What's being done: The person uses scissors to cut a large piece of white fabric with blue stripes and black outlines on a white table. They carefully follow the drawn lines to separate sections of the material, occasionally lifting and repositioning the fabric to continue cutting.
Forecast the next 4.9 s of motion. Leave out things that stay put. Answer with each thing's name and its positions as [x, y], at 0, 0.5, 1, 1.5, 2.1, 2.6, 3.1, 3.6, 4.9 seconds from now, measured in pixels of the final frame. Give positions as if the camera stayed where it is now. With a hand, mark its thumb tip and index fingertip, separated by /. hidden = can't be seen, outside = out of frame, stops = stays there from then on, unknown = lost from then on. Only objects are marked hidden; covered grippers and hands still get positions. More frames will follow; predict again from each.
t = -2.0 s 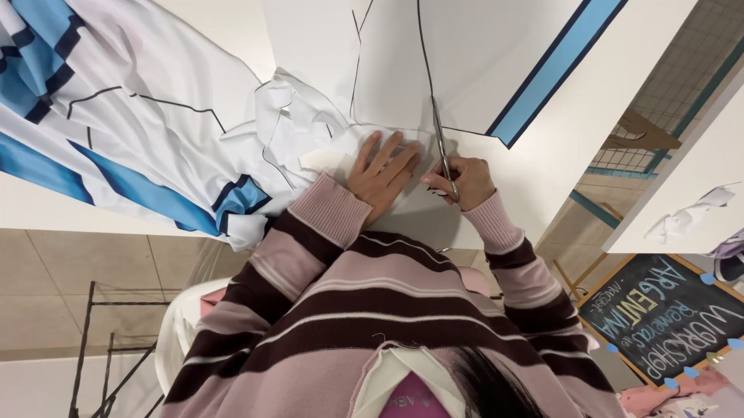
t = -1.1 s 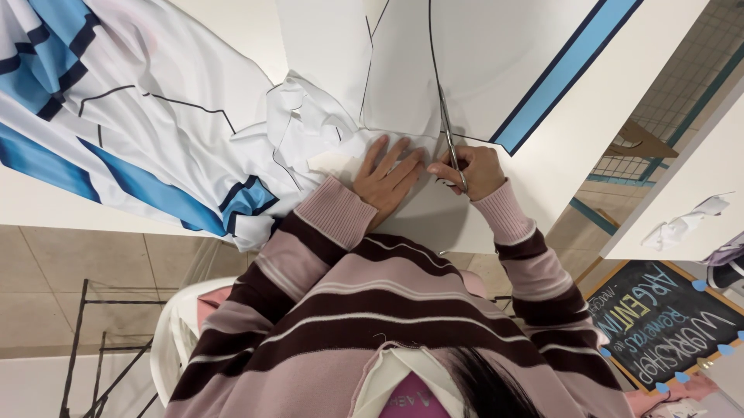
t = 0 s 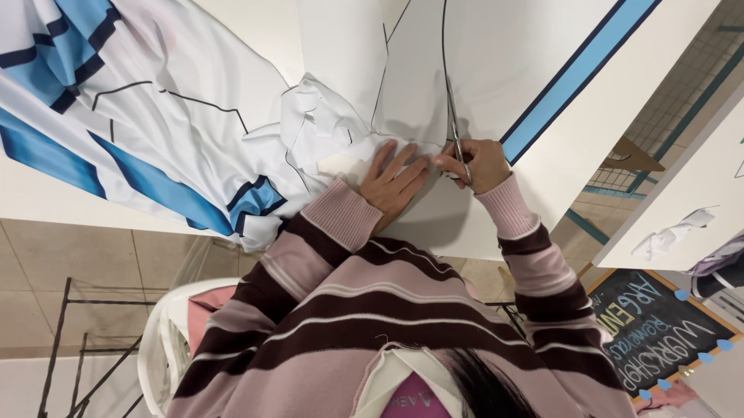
metal scissors: [456, 134] [458, 132] [456, 121] [456, 121] [453, 108] [459, 121] [489, 188] [453, 224] [446, 188]
white sleeve panel with one blue stripe: [511, 64] [511, 64] [511, 64] [511, 64] [511, 64] [522, 51] [510, 101] [517, 139] [483, 118]
large white fabric with blue stripes and black outlines: [160, 118] [160, 118] [160, 118] [160, 118] [160, 118] [165, 122] [140, 133] [148, 121] [148, 121]
left hand: [415, 180]/[424, 167] [415, 178]/[423, 169] [416, 182]/[423, 170] [415, 184]/[422, 171] [414, 185]/[424, 172] [417, 186]/[426, 166] [402, 202]/[418, 185] [404, 199]/[414, 190] [410, 202]/[423, 196]
right hand: [433, 160]/[445, 168] [436, 162]/[449, 168] [432, 147]/[443, 155] [433, 147]/[444, 154] [429, 133]/[442, 143] [435, 150]/[447, 149] [472, 198]/[497, 178] [447, 250]/[449, 236] [430, 216]/[449, 213]

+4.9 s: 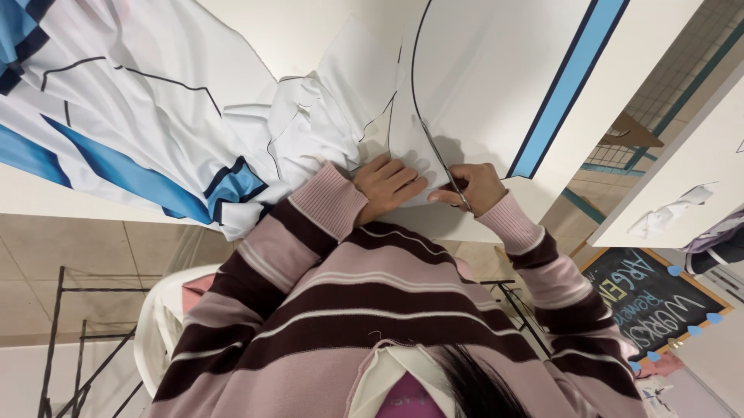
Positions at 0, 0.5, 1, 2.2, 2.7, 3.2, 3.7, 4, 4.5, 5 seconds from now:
metal scissors: [446, 170] [445, 164] [441, 156] [432, 139] [432, 138] [429, 126] [430, 125] [428, 123] [501, 188] [442, 210]
white sleeve panel with one blue stripe: [494, 87] [496, 83] [497, 80] [498, 71] [496, 70] [501, 69] [504, 67] [504, 65] [500, 64] [511, 106]
small white fabric offcut: hidden hidden hidden hidden hidden hidden hidden hidden [396, 143] [405, 179]
left hand: [410, 185]/[423, 179] [408, 187]/[420, 182] [410, 187]/[417, 186] [409, 189]/[423, 185] [411, 189]/[423, 185] [407, 195]/[422, 191] [412, 191]/[424, 189] [411, 191]/[425, 187] [397, 206]/[410, 178] [401, 159]/[409, 134]
right hand: [430, 200]/[449, 196] [429, 192]/[448, 192] [424, 185]/[445, 187] [416, 169]/[438, 176] [414, 166]/[433, 175] [409, 155]/[430, 161] [410, 153]/[432, 163] [407, 153]/[427, 161] [482, 179]/[500, 168] [431, 219]/[436, 210]

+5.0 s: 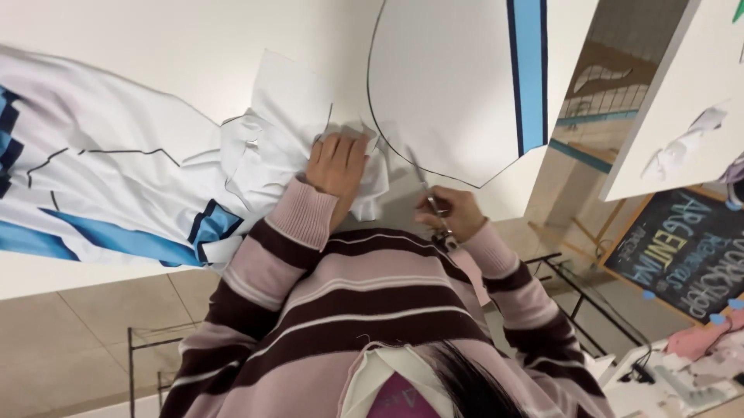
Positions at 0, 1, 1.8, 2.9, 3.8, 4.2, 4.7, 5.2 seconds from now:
metal scissors: [431, 200] [395, 151] [393, 148] [391, 129] [391, 125] [390, 121] [484, 186] [512, 227]
white sleeve panel with one blue stripe: [459, 81] [449, 66] [453, 63] [462, 52] [464, 47] [465, 50] [441, 123] [481, 166]
small white fabric offcut: [372, 180] [370, 168] [371, 165] [376, 165] [379, 166] [384, 176] hidden hidden
left hand: [364, 161]/[364, 135] [369, 162]/[362, 154] [370, 165]/[366, 157] [369, 167]/[361, 160] [371, 166]/[361, 160] [374, 171]/[362, 164] [391, 218]/[407, 188] [446, 221]/[451, 217]
right hand: [422, 212]/[426, 201] [384, 182]/[397, 183] [381, 177]/[393, 182] [374, 153]/[391, 167] [374, 151]/[391, 158] [376, 146]/[392, 156] [476, 193]/[491, 188] [498, 231]/[505, 232]

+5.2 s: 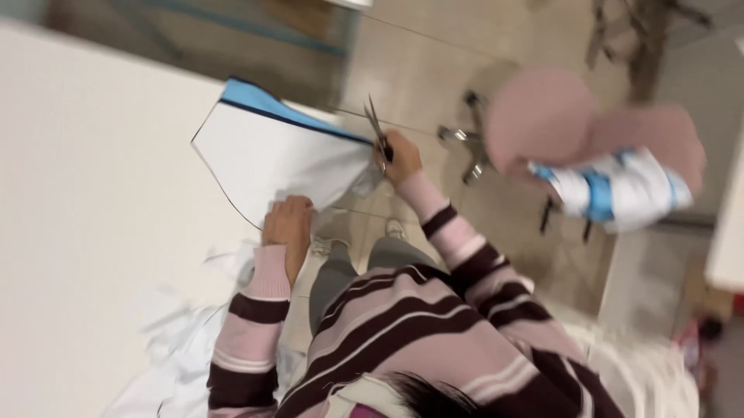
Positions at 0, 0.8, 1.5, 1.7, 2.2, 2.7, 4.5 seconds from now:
metal scissors: [379, 134] [510, 116] [270, 110] [272, 116] [208, 171] [167, 37] [278, 166]
white sleeve panel with one blue stripe: [279, 151] [451, 111] hidden hidden hidden hidden hidden
large white fabric with blue stripes and black outlines: [180, 372] [180, 372] [180, 372] [180, 372] [145, 300] [133, 284] [100, 272]
small white fabric offcut: hidden hidden [252, 127] [267, 103] outside stops
left hand: [307, 214]/[309, 206] [390, 199]/[393, 185] [324, 238]/[298, 224] [309, 262]/[285, 253] [173, 239]/[132, 222] [23, 194]/[35, 190] unknown
right hand: [375, 150]/[379, 144] [510, 125]/[511, 123] [282, 135]/[276, 113] [283, 127]/[254, 106] [204, 185]/[162, 139] [169, 27]/[157, 27] [280, 150]/[245, 148]

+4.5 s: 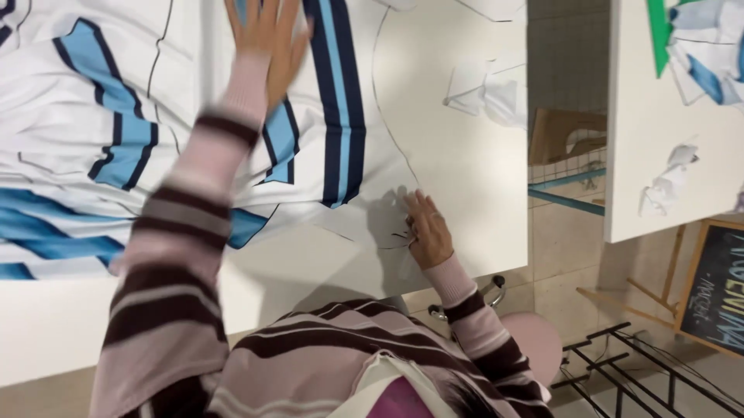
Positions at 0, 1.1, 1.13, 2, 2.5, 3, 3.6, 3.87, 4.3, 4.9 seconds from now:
metal scissors: [409, 226] [454, 221] [453, 221] [432, 242] [433, 260] [402, 294] [374, 265] [376, 263] [373, 249] [370, 245]
large white fabric with blue stripes and black outlines: [186, 134] [204, 194] [206, 196] [245, 199] [239, 202] [243, 207] [243, 195] [242, 191] stops
right hand: [419, 218]/[408, 197] [455, 224]/[457, 212] [454, 225]/[456, 211] [424, 244]/[434, 228] [423, 260]/[434, 243] [394, 315]/[394, 303] [362, 281]/[371, 287] [363, 283]/[377, 289] [360, 266]/[373, 276] [356, 260]/[366, 272]

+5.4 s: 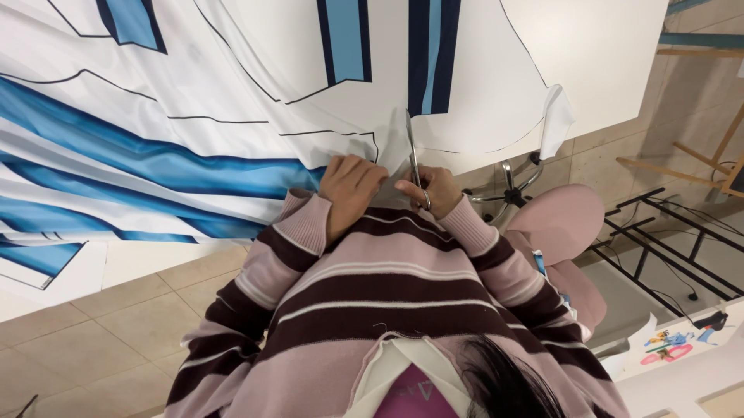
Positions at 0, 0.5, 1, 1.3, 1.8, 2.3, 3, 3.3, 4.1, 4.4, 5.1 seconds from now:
metal scissors: [414, 163] [507, 171] [424, 207] [411, 171] [408, 167] [407, 155] [408, 142] [407, 133] [410, 122] [410, 110] [410, 105]
large white fabric with blue stripes and black outlines: [235, 109] [246, 126] [246, 137] [245, 123] [239, 114] [237, 110] [234, 106] stops
left hand: [375, 187]/[383, 177] [368, 184]/[372, 176] [364, 186]/[367, 185] [371, 188]/[373, 184] [369, 181]/[367, 175] stops
right hand: [399, 188]/[408, 192] [488, 176]/[514, 159] [419, 225]/[415, 227] [399, 193]/[400, 198] [389, 187]/[399, 195] [390, 173]/[395, 184] [388, 163]/[395, 173] [387, 152]/[394, 166] [388, 143]/[396, 157] [389, 133]/[395, 148] [388, 126]/[397, 142]

